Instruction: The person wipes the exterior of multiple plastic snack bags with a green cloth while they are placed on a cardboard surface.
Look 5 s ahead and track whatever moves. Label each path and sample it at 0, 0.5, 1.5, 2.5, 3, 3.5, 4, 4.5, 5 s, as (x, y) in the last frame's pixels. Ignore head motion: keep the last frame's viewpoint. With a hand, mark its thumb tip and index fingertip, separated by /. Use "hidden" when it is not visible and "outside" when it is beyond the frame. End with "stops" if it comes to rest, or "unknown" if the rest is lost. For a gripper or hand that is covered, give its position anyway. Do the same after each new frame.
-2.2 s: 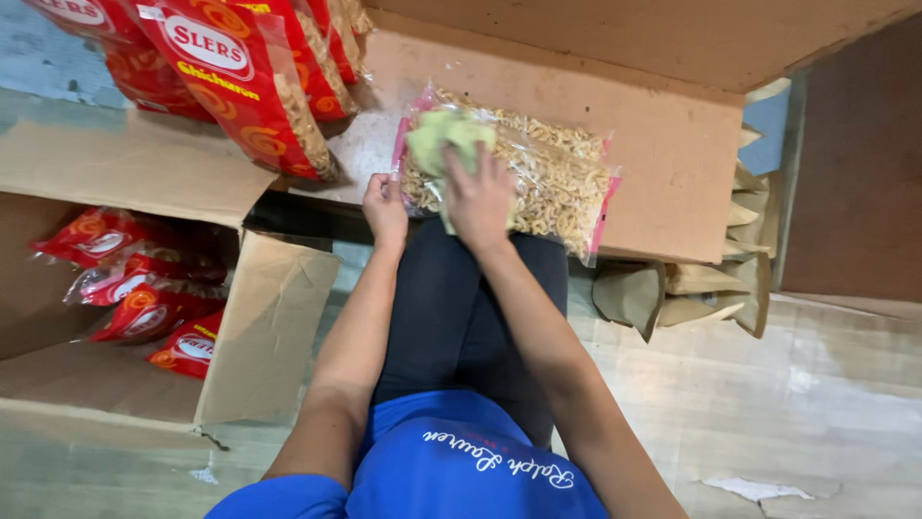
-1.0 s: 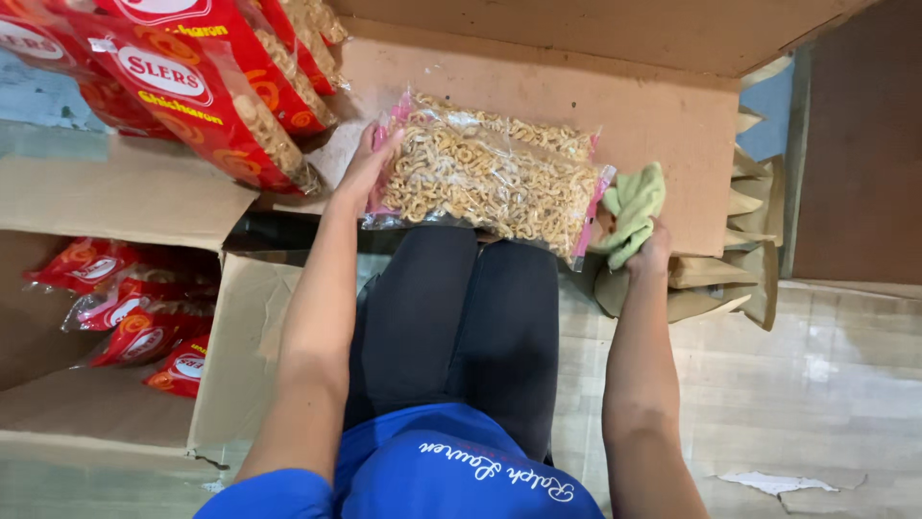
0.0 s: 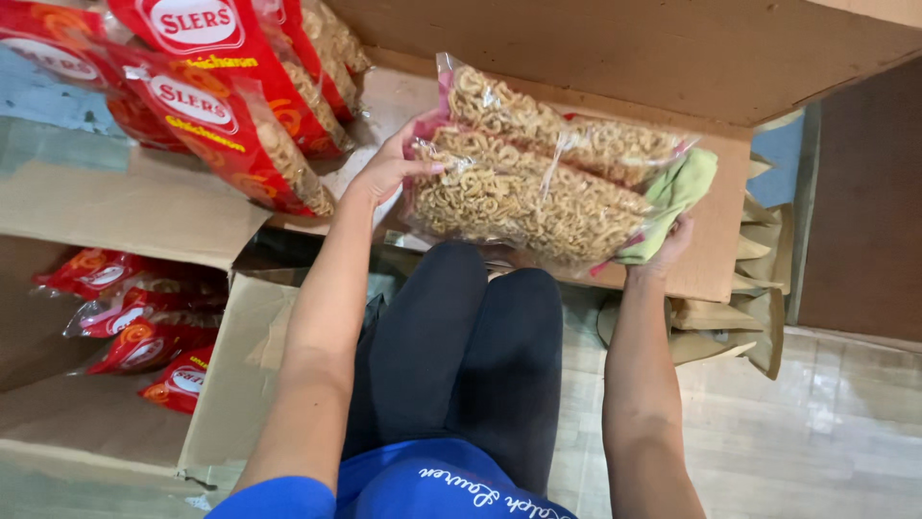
green cloth: (673, 199) (640, 225) (508, 150) (574, 260) (589, 189) (561, 156) (558, 165) (661, 221) (618, 202)
bundle of red and clear chicharon bags: (540, 173) (525, 193) (520, 200) (524, 182) (518, 188) (514, 186) (517, 190) stops
left hand: (460, 180)/(450, 107) (464, 130)/(455, 136) (434, 133)/(441, 120) (556, 168)/(568, 125) (548, 175)/(553, 136) (548, 182)/(539, 136) (543, 181)/(540, 136) (545, 182)/(544, 139) (550, 190)/(554, 147)
right hand: (685, 205)/(675, 185) (655, 222)/(641, 208) (507, 176)/(518, 133) (579, 268)/(577, 229) (585, 217)/(581, 173) (573, 184)/(553, 153) (568, 189)/(542, 168) (672, 226)/(655, 196) (630, 209)/(594, 190)

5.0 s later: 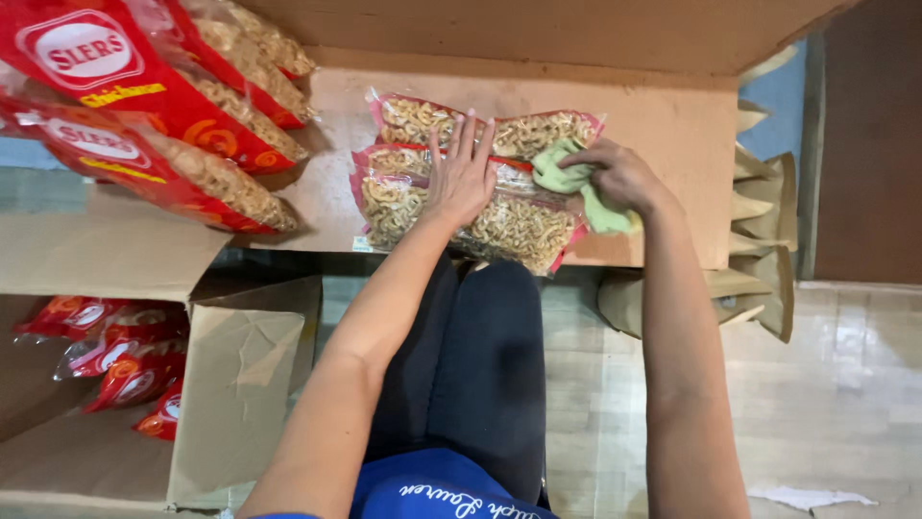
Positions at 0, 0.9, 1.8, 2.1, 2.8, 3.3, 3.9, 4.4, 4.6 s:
green cloth: (579, 179) (585, 241) (581, 203) (603, 215) (557, 166) (570, 219) (610, 235) (582, 169) (578, 193)
bundle of red and clear chicharon bags: (475, 182) (470, 179) (456, 181) (458, 178) (449, 177) (447, 182) (447, 175) (450, 182) (444, 190)
left hand: (504, 174)/(502, 128) (558, 195)/(539, 192) (597, 147)/(585, 150) (599, 159)/(587, 140) (585, 181)/(576, 186) (586, 176)/(577, 179) (514, 121)/(522, 108) (381, 88)/(374, 92) (364, 115)/(359, 126)
right hand: (593, 185)/(553, 168) (565, 223)/(554, 196) (586, 206)/(569, 176) (623, 217)/(608, 188) (551, 165)/(535, 153) (571, 223)/(594, 196) (630, 224)/(614, 213) (577, 153)/(569, 160) (568, 180)/(566, 178)

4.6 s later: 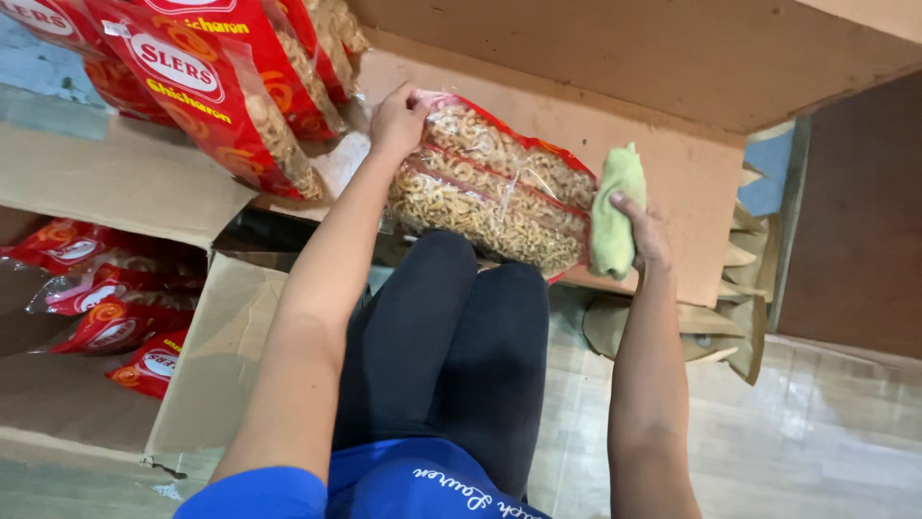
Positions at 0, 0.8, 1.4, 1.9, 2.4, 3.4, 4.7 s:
green cloth: (615, 211) (614, 220) (604, 221) (621, 217) (582, 263) (560, 177) (606, 205)
bundle of red and clear chicharon bags: (493, 185) (506, 178) (502, 186) (511, 168) (511, 175) (454, 180) (479, 195)
left hand: (436, 99)/(428, 108) (433, 108)/(435, 122) (425, 118)/(423, 134) (415, 105)/(416, 123) (390, 182)/(412, 176) (372, 173)/(378, 174) (531, 225)/(518, 150)
right hand: (610, 196)/(604, 195) (607, 220)/(634, 187) (596, 215)/(605, 199) (620, 215)/(635, 192) (585, 262)/(613, 222) (545, 182)/(582, 162) (604, 207)/(636, 179)

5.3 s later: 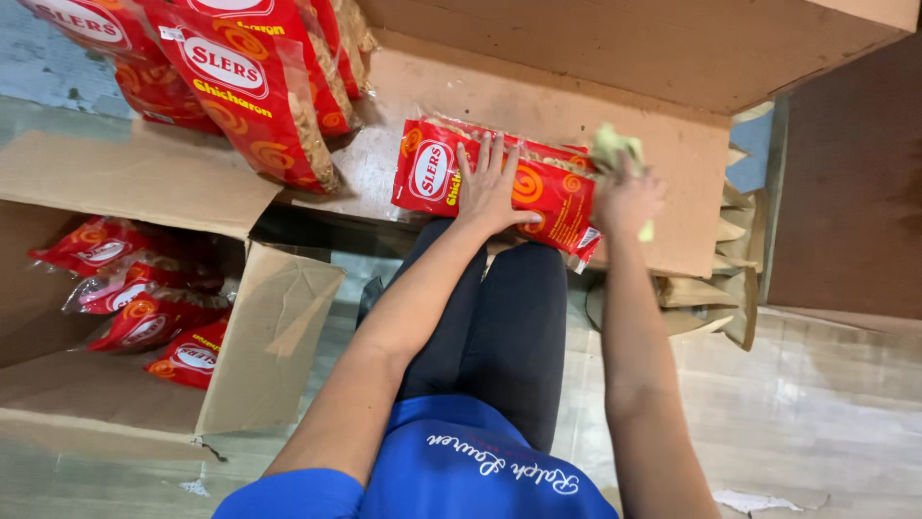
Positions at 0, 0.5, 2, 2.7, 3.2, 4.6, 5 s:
green cloth: (617, 161) (519, 127) (484, 131) (499, 118) (568, 137) (600, 284) (654, 230)
left hand: (545, 231)/(520, 153) (540, 233)/(517, 153) (570, 214)/(570, 180) (516, 137)/(514, 143) (501, 132)/(477, 140) (506, 145)/(495, 151) (508, 146)/(495, 151)
right hand: (612, 175)/(619, 150) (511, 142)/(513, 124) (434, 112)/(448, 111) (508, 119)/(490, 95) (588, 148)/(557, 135) (591, 273)/(586, 248) (656, 232)/(669, 206)

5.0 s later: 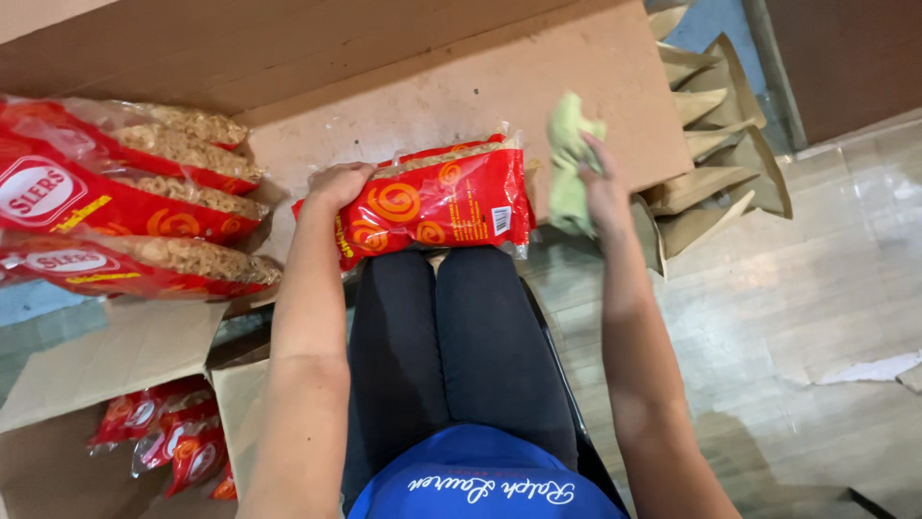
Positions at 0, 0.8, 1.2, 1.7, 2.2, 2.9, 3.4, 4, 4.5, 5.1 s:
green cloth: (572, 166) (570, 224) (409, 196) (484, 176) (395, 170) (416, 189) (452, 171) (457, 137) (489, 141) (550, 294)
left hand: (381, 164)/(383, 169) (383, 162)/(378, 172) (378, 167)/(382, 172) (375, 165)/(377, 177) (356, 173)/(367, 180) (368, 164)/(366, 176) (365, 167)/(372, 178) (365, 169)/(372, 178) (367, 163)/(371, 174) (366, 159)/(366, 171)
right hand: (573, 168)/(575, 133) (583, 235)/(582, 200) (392, 235)/(376, 203) (491, 207)/(476, 176) (375, 186)/(368, 161) (418, 224)/(400, 200) (443, 191)/(435, 167) (460, 145)/(434, 135) (489, 194)/(485, 186) (546, 282)/(546, 257)

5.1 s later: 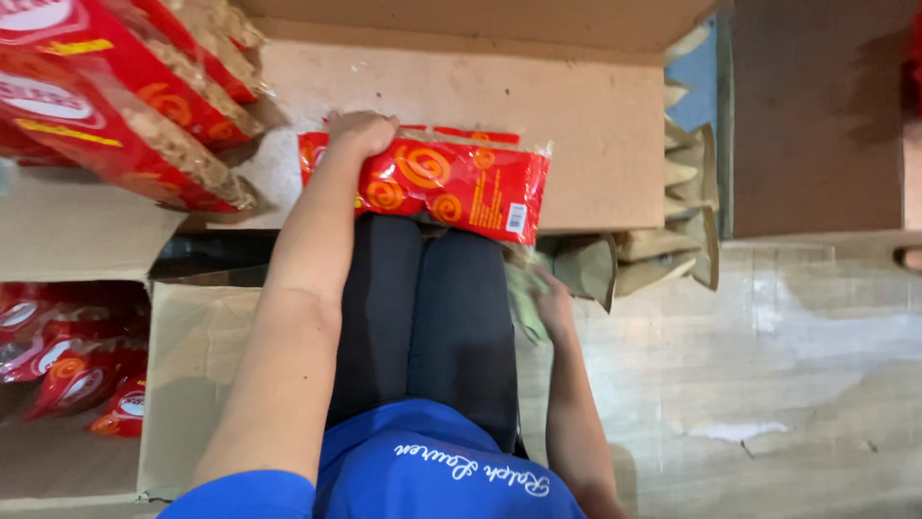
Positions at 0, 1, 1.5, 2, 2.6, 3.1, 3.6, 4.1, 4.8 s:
green cloth: (526, 300) (430, 146) (359, 116) (303, 79) (334, 147) (352, 156) (379, 153) (282, 177) (256, 127)
bundle of red and clear chicharon bags: (425, 179) (424, 177) (421, 174) (421, 174) (425, 176) (426, 173) (420, 165) (421, 163) (417, 157)
left hand: (406, 115)/(393, 127) (454, 177)/(480, 131) (409, 121)/(401, 115) (312, 79)/(322, 66) (365, 175)/(344, 126) (362, 189)/(331, 157) (399, 181)/(371, 141) (274, 179)/(246, 181) (253, 116)/(234, 105)
right hand: (526, 288)/(531, 265) (473, 170)/(476, 152) (465, 148)/(467, 142) (467, 147)/(464, 141) (465, 150)/(467, 145) (464, 147)/(469, 144) (465, 135)/(470, 134) stops

